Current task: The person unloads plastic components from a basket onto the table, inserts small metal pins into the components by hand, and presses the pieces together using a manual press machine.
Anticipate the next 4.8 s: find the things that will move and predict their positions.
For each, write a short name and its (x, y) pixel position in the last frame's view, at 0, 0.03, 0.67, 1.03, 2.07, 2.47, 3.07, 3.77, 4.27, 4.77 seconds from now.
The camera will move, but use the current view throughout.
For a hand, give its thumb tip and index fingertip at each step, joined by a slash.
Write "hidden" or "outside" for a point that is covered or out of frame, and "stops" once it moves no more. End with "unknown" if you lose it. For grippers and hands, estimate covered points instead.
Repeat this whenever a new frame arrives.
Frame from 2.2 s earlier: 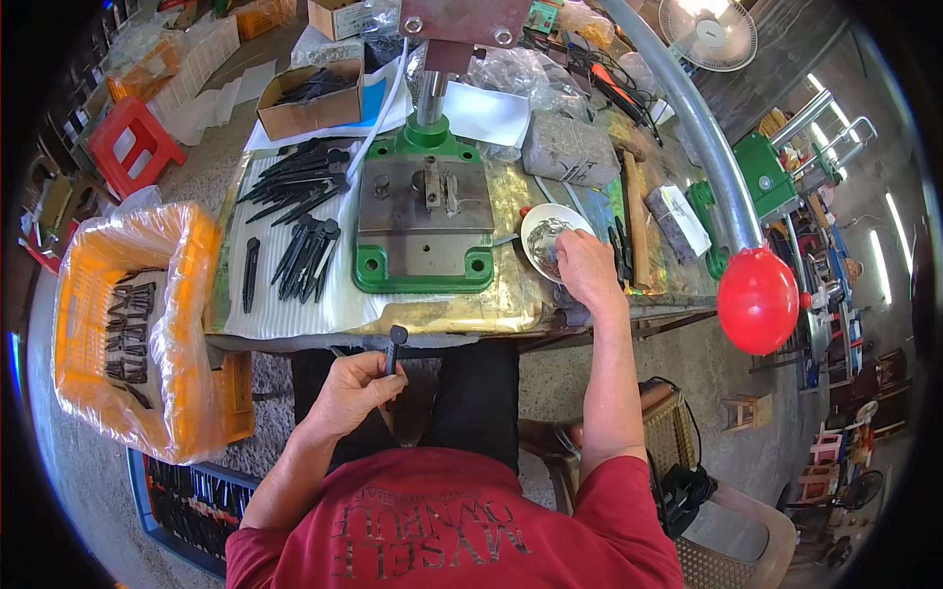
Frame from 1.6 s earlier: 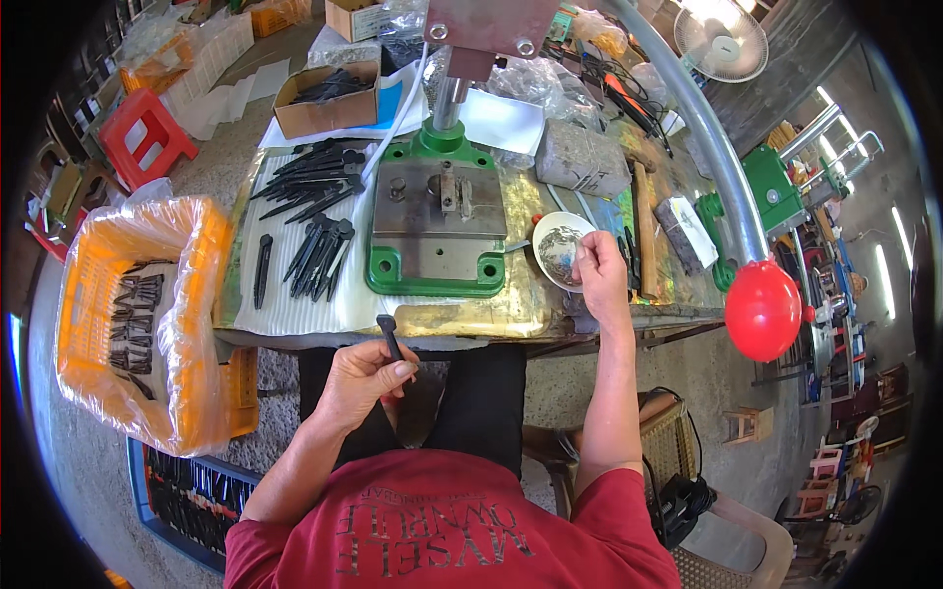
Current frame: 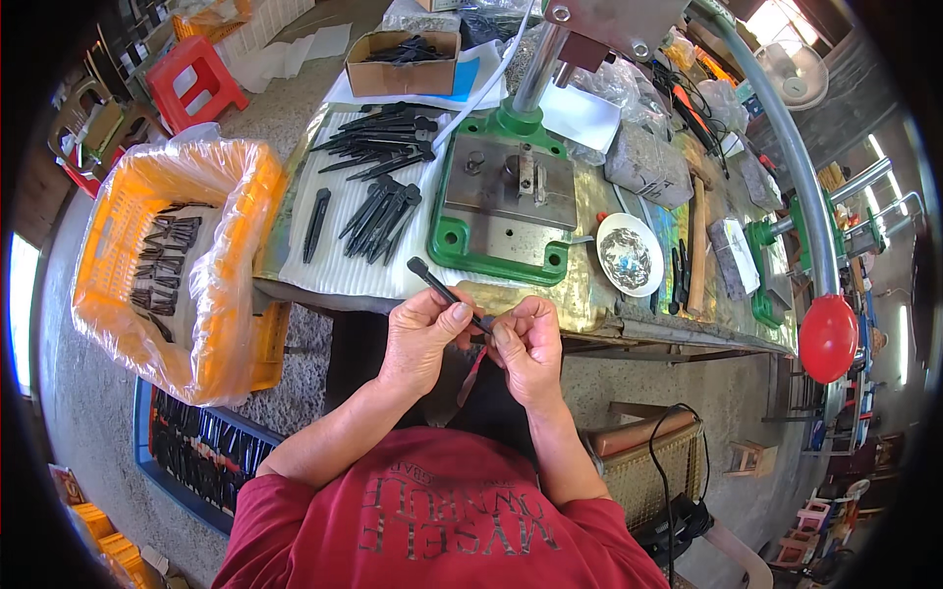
black plastic component: (446, 293) (446, 293) (442, 286) (433, 259) (507, 118) (514, 121) (531, 133) (535, 130) stops
metal press lever with red ball knob: (803, 184) (803, 184) (803, 184) (803, 184) (803, 184) (803, 184) (803, 184) (790, 173) (806, 160) (813, 154)
left hand: (464, 307)/(469, 301) (464, 306)/(468, 301) (456, 296)/(461, 291) (449, 264)/(454, 264) (521, 135)/(517, 134) (523, 140)/(518, 138) (524, 145)/(525, 140) stops
right hand: (500, 327)/(518, 310) (500, 326)/(519, 309) (503, 323)/(513, 302) (513, 326)/(509, 315) (513, 339)/(506, 336) (512, 340)/(504, 338) (513, 340)/(505, 338) (810, 381)/(814, 295) (844, 346)/(844, 278) (878, 304)/(847, 296)

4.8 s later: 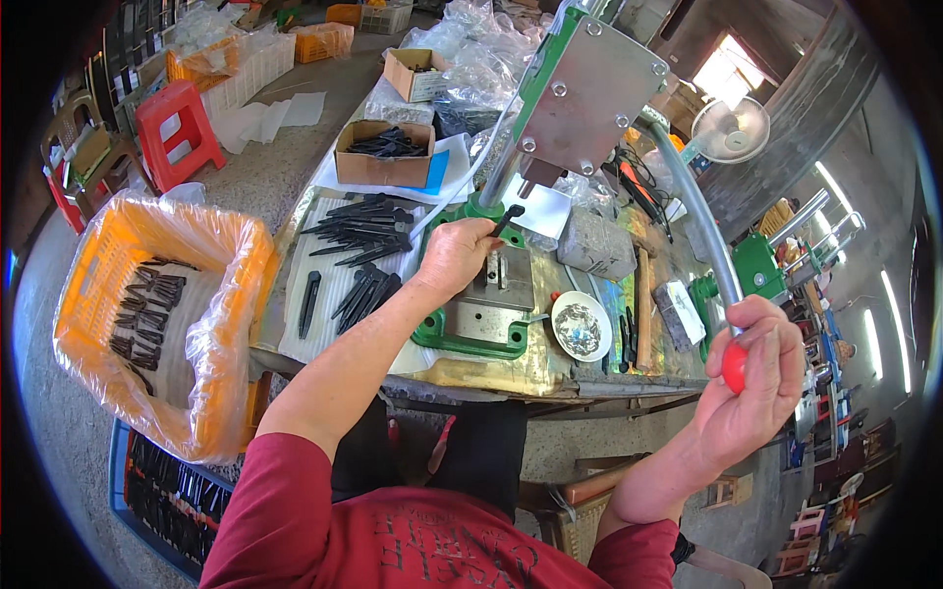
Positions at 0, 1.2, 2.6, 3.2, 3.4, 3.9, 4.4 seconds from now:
black plastic component: (501, 225) (497, 226) (417, 225) (411, 230) (413, 231) (404, 229) (401, 230)
metal press lever with red ball knob: (710, 243) (686, 249) (698, 247) stops
left hand: (490, 239)/(489, 233) (499, 243)/(487, 236) (431, 229)/(431, 238) (429, 238)/(431, 239) (433, 239)/(434, 239) (425, 232)/(424, 236) (422, 233)/(420, 236)
right hand: (774, 334)/(748, 334) (690, 357)/(681, 353) (721, 382)/(715, 337) stops

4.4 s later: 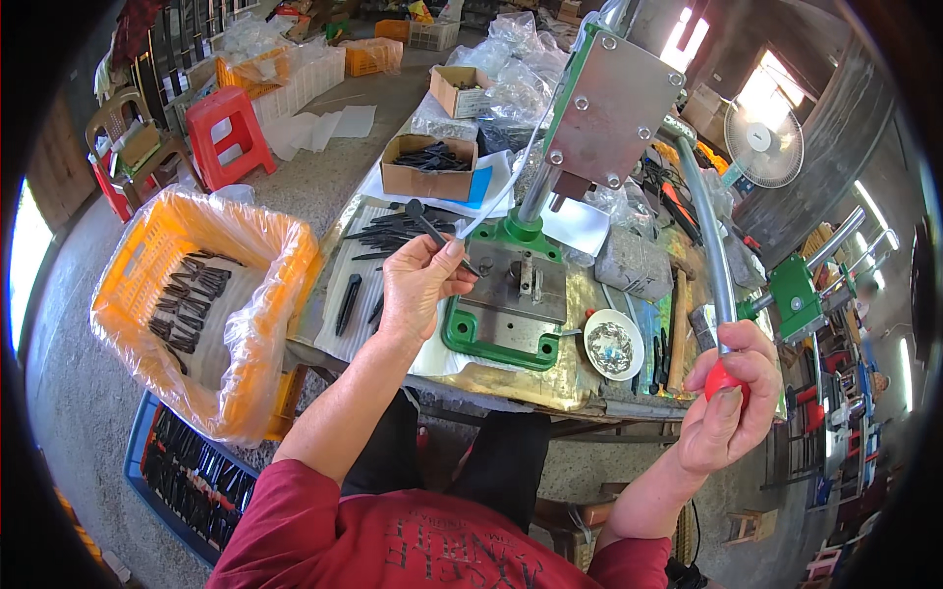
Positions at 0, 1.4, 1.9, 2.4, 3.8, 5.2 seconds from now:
black plastic component: (439, 239) (421, 250) (425, 257) (447, 244) (519, 235) (533, 241)
left hand: (458, 243)/(457, 245) (425, 250)/(439, 240) (431, 259)/(442, 250) (462, 250)/(470, 242) (523, 248)/(522, 245) (525, 254)/(524, 249)
right hand: (734, 397)/(734, 352) (739, 389)/(742, 344) (757, 429)/(786, 328) (774, 432)/(798, 337) (750, 416)/(773, 347) (770, 387)/(740, 362)

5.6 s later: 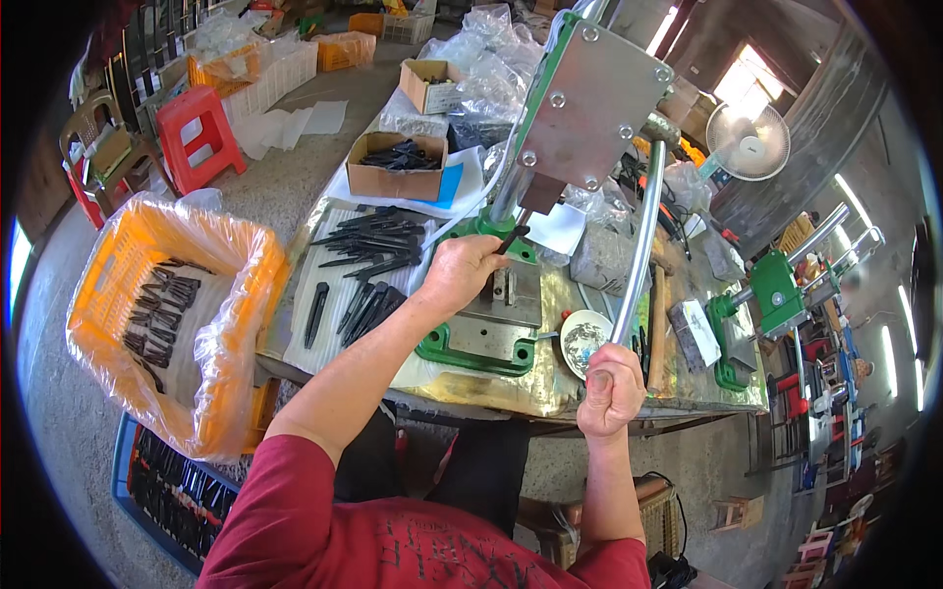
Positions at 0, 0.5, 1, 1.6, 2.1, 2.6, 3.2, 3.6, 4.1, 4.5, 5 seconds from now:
black plastic component: (508, 241) (509, 239) (490, 222) (440, 237) (434, 271) (470, 335) (474, 378) (463, 383) (453, 388) (444, 388) (446, 392)
black plastic component: (314, 314) (314, 314) (314, 314) (314, 314) (314, 314) (314, 314) (318, 311) (321, 309) (351, 313) (416, 376) (433, 386)
metal press lever with red ball knob: (641, 258) (707, 282) (706, 288) (712, 271) (716, 264) stops
left hand: (505, 260)/(497, 253) (507, 256)/(500, 250) (497, 241)/(488, 241) (460, 245)/(460, 248) (446, 283)/(457, 264) (460, 373)/(463, 296) (337, 298)/(333, 294) (324, 305)/(311, 304) (353, 322)/(351, 301) (420, 388)/(421, 374) (437, 396)/(440, 379)
right hand: (600, 371)/(599, 372) (730, 384)/(698, 383) (725, 397)/(701, 378) (762, 436)/(768, 383) (552, 333)/(539, 335) (475, 356)/(466, 357) (483, 374)/(481, 375) (472, 379)/(470, 381) (458, 386)/(459, 393) (445, 391)/(450, 399) (449, 397)/(449, 400)

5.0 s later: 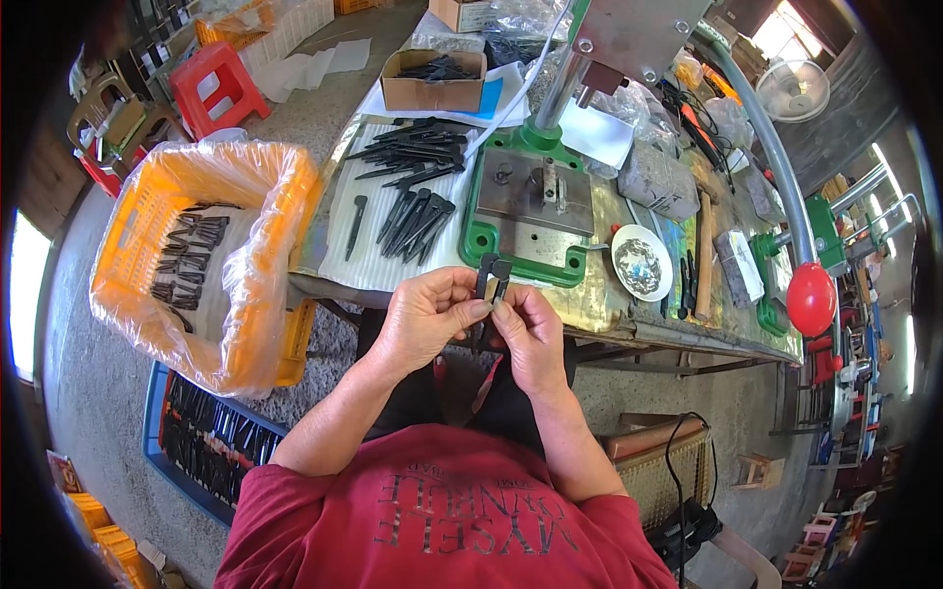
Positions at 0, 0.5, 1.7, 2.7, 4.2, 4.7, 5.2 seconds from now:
black plastic component: (495, 299) (500, 282) (513, 263) (519, 255) (517, 285) (513, 288) (496, 286)
black plastic component: (482, 292) (488, 280) hidden (515, 258) (345, 225) stops
right hand: (499, 304)/(499, 309) (506, 287)/(508, 297) (518, 266)/(520, 277) (525, 256)/(527, 268) (522, 281)/(523, 285) (519, 284)/(517, 291) (507, 292)/(504, 296)

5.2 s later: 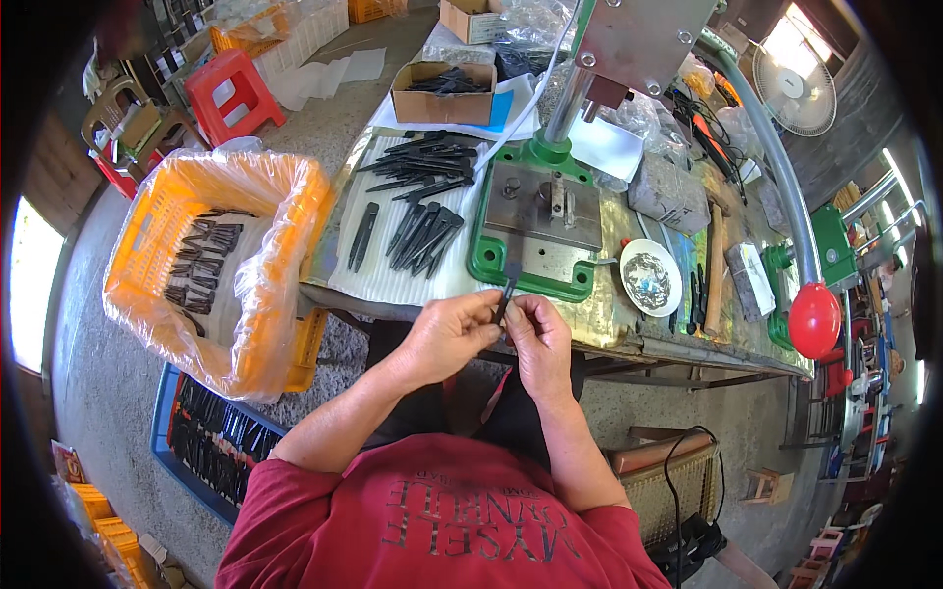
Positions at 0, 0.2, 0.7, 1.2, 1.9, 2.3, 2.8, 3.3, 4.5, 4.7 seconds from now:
black plastic component: (504, 300) (443, 242) (412, 218) (405, 223) (395, 231) stops
black plastic component: hidden hidden hidden hidden (433, 178) (409, 171) (413, 194) (418, 191) (473, 278) (476, 285)
left hand: (499, 330)/(504, 291) (432, 262)/(435, 232) (421, 244)/(421, 233) (415, 185)/(414, 181) (435, 174)/(431, 166) (408, 181)/(404, 163) (405, 205)/(400, 200) (424, 216)/(420, 203) (492, 293)/(494, 290) (492, 298)/(494, 294)
right hand: (514, 307)/(511, 310) (525, 309)/(519, 310) (529, 310)/(522, 312) stops

